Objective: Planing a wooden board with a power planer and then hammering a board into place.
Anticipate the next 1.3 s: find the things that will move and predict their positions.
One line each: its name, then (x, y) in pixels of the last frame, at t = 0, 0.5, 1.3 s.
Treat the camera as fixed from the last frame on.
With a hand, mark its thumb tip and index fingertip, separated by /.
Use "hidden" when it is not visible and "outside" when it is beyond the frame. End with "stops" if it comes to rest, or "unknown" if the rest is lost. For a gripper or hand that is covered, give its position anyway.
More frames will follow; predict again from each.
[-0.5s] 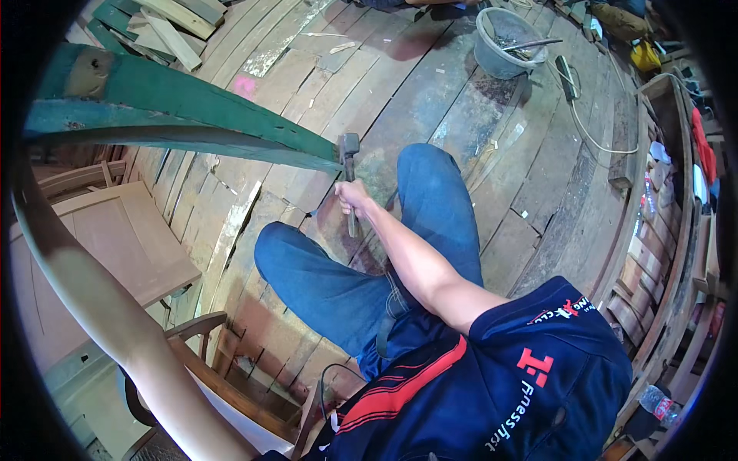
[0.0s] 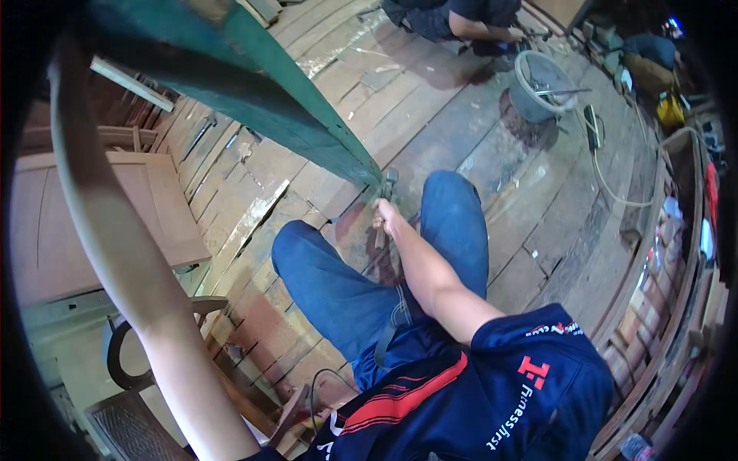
metal-headed hammer: (384, 203) (373, 193) (368, 196)
long green wooden board: hidden (191, 50) (155, 34)
right hand: (364, 206)/(371, 209) (364, 193)/(377, 199) (359, 192)/(373, 200)

